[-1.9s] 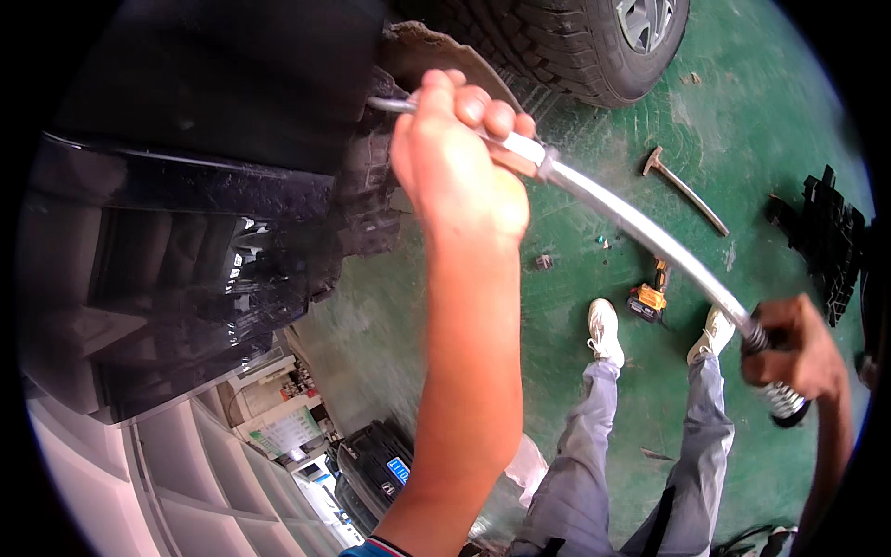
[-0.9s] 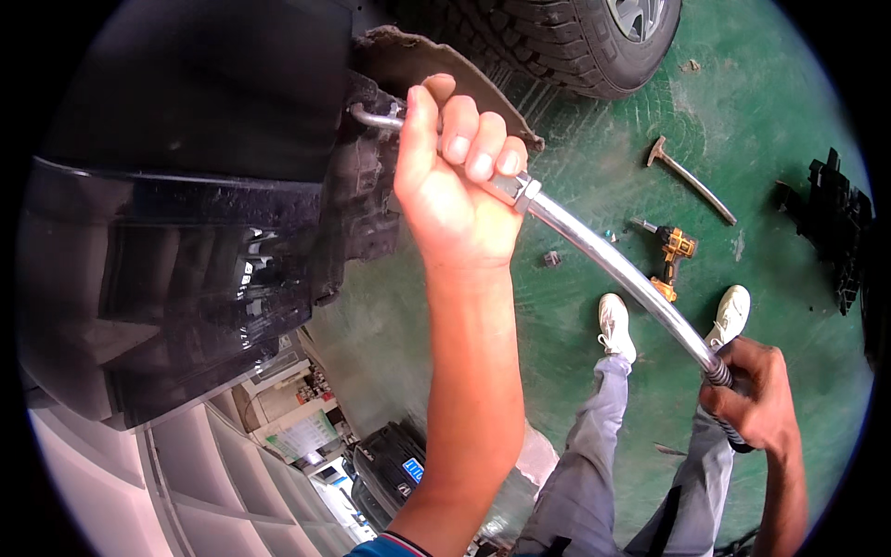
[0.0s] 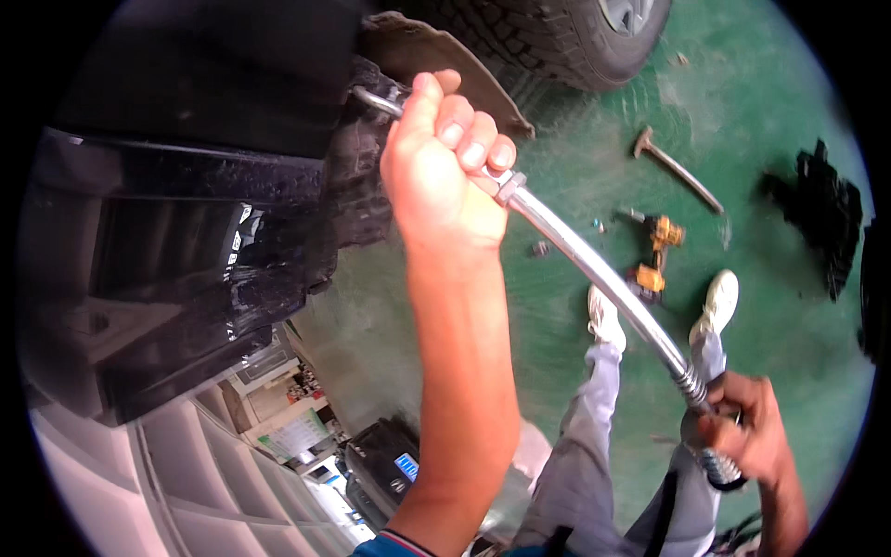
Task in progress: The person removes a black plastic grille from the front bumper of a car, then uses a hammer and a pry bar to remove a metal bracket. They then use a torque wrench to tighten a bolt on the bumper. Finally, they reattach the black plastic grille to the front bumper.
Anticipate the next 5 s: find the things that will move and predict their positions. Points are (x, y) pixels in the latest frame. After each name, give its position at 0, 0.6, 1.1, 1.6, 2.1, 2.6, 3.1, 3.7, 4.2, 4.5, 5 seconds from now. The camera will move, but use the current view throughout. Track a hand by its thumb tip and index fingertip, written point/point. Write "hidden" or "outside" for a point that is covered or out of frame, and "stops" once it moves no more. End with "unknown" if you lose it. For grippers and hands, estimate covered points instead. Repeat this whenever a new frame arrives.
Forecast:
chrome slide hammer with hook: (585, 258) (549, 267) (486, 323) (473, 370) (510, 364) (585, 294) (587, 276) (559, 268) (616, 181) (666, 108) (661, 99)
left hand: (417, 83)/(452, 76) (387, 98)/(440, 80) (376, 101)/(422, 93) (362, 109)/(378, 110) (393, 103)/(422, 110) (396, 88)/(424, 93) (394, 89)/(423, 95) (387, 104)/(423, 99) (380, 69)/(424, 61) (397, 66)/(423, 55) (393, 59)/(425, 47)
right hand: (691, 409)/(698, 402) (641, 413)/(643, 412) (544, 469)/(534, 470) (535, 501)/(506, 524) (537, 504)/(559, 486) (641, 431)/(656, 406) (621, 366)/(652, 358) (659, 432)/(671, 404) (766, 334)/(782, 319) (825, 215)/(830, 210) (808, 205)/(822, 191)

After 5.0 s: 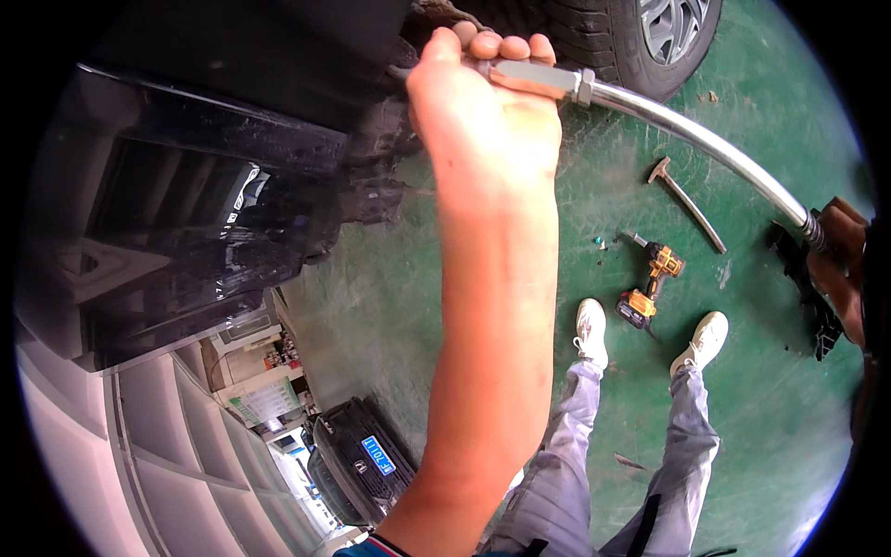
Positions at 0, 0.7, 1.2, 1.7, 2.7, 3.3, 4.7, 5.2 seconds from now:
chrome slide hammer with hook: (696, 135) (684, 226) (688, 191) (686, 201) (565, 295) (588, 190) (757, 420) (784, 421)
left hand: (438, 40)/(475, 35) (434, 36)/(435, 47) (440, 27)/(440, 64) (471, 20)/(484, 33) (470, 95)/(479, 95) (461, 70)/(474, 66) (609, 282)/(611, 276) (664, 188)/(665, 183)
right hand: (815, 268)/(831, 259) (784, 486)/(834, 396) (771, 391)/(800, 291) (800, 436)/(813, 401) (616, 451)/(616, 443) (640, 249)/(646, 242) (718, 441)/(716, 442) (758, 417)/(755, 421)

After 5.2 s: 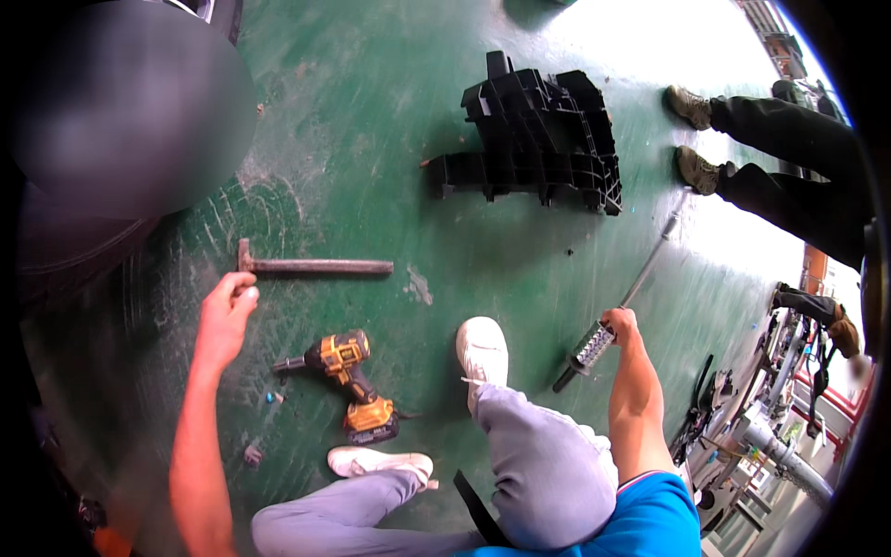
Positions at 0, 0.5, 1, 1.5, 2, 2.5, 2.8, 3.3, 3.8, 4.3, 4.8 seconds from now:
black ribbed plastic bumper bracket: (536, 139) (532, 137) (506, 160) (94, 366) (92, 352) (110, 429) (105, 419) (128, 472) (93, 472) (95, 484) (108, 494)
left hand: (252, 292)/(253, 281) (253, 379)/(249, 369) (257, 377)/(245, 354) (216, 447)/(185, 405) (222, 506)/(179, 445) (188, 539)/(155, 487) outside unknown
right hand: (603, 318)/(605, 323) (588, 147)/(598, 136) (520, 182)/(533, 150) (154, 477)/(130, 312) (95, 371)/(102, 359) (168, 518)/(105, 428) (184, 507)/(107, 432) (259, 538)/(229, 539) outside outside (232, 556)/(198, 553)

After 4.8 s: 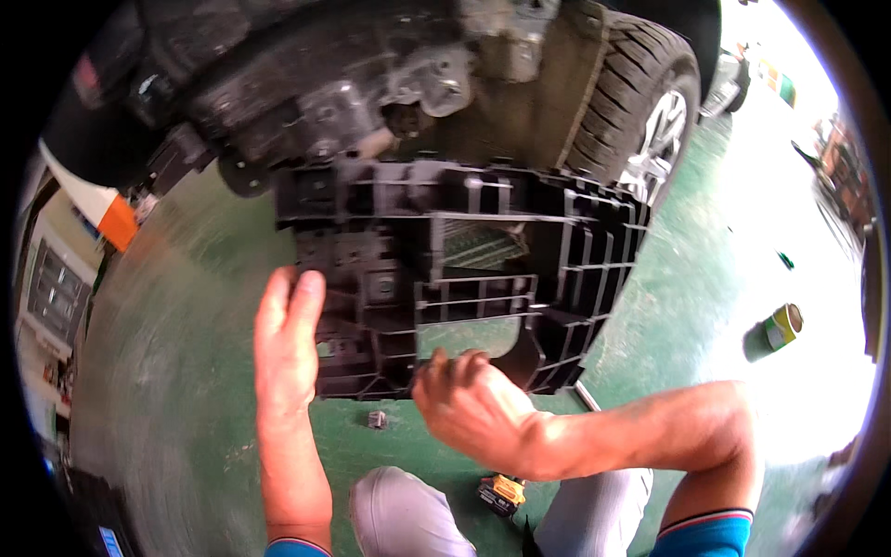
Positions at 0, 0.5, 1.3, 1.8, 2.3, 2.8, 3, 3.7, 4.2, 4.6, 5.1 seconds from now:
black ribbed plastic bumper bracket: (459, 272) (428, 247) (441, 143) (429, 125) (409, 122) (414, 114) (419, 101) (430, 118) (423, 154) (415, 158) (422, 147)
left hand: (311, 273)/(325, 272) (256, 305)/(271, 281) (233, 228)/(259, 205) (265, 187)/(285, 198) (247, 182)/(270, 191) (243, 187)/(267, 178) (237, 187)/(260, 169) (243, 224)/(247, 199) (312, 270)/(286, 248) (333, 285)/(298, 260) (290, 268)/(284, 247)
right hand: (450, 402)/(438, 366) (495, 469)/(484, 454) (558, 250)/(573, 176) (565, 206)/(572, 149) (528, 193)/(549, 133) (537, 163)/(534, 130) (537, 161)/(537, 128) (595, 41)/(570, 45) (637, 65)/(606, 66) (636, 51)/(600, 49) (625, 48)/(596, 53)

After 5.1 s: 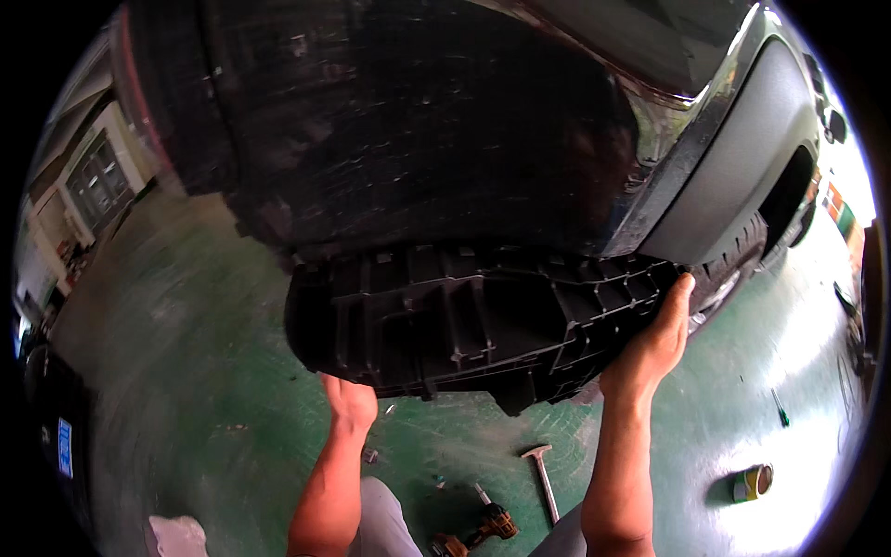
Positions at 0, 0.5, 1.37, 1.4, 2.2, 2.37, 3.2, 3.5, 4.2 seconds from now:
black ribbed plastic bumper bracket: (480, 320) (459, 305) (473, 293) (471, 293) (470, 310) (478, 281) (553, 284) (479, 278) (465, 277)
left hand: (343, 355)/(341, 331) (340, 313)/(330, 286) (363, 296)/(363, 289) (352, 307)/(354, 298) (362, 302)/(355, 281) (358, 301)/(350, 277) (361, 283)/(356, 269) (344, 299)/(339, 283) (296, 276)/(316, 242)
right hand: (684, 284)/(662, 260) (674, 271)/(668, 253) (705, 266)/(675, 241) (693, 261)/(660, 238) (596, 295)/(630, 193) (562, 325)/(591, 216) (314, 379)/(293, 346) (494, 443)/(518, 401) (555, 376)/(596, 346)

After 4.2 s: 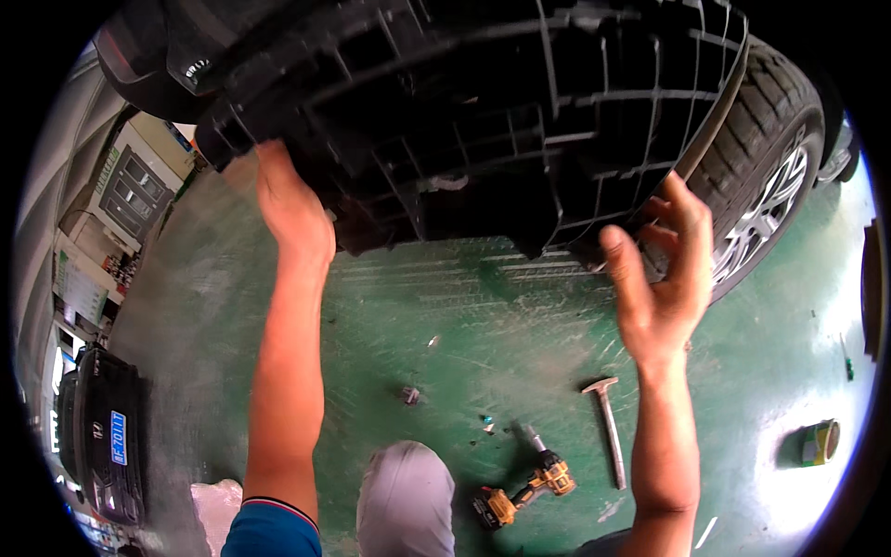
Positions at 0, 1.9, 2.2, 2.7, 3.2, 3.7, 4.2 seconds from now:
black ribbed plastic bumper bracket: (473, 125) hidden hidden hidden hidden (484, 103) (464, 94)
small dark bolt: hidden hidden hidden outside (679, 521) (686, 476) (641, 434)
right hand: (614, 232)/(665, 174) (650, 386)/(654, 375) (607, 461)/(607, 452) outside outside (680, 496)/(682, 491) (642, 445)/(645, 432)

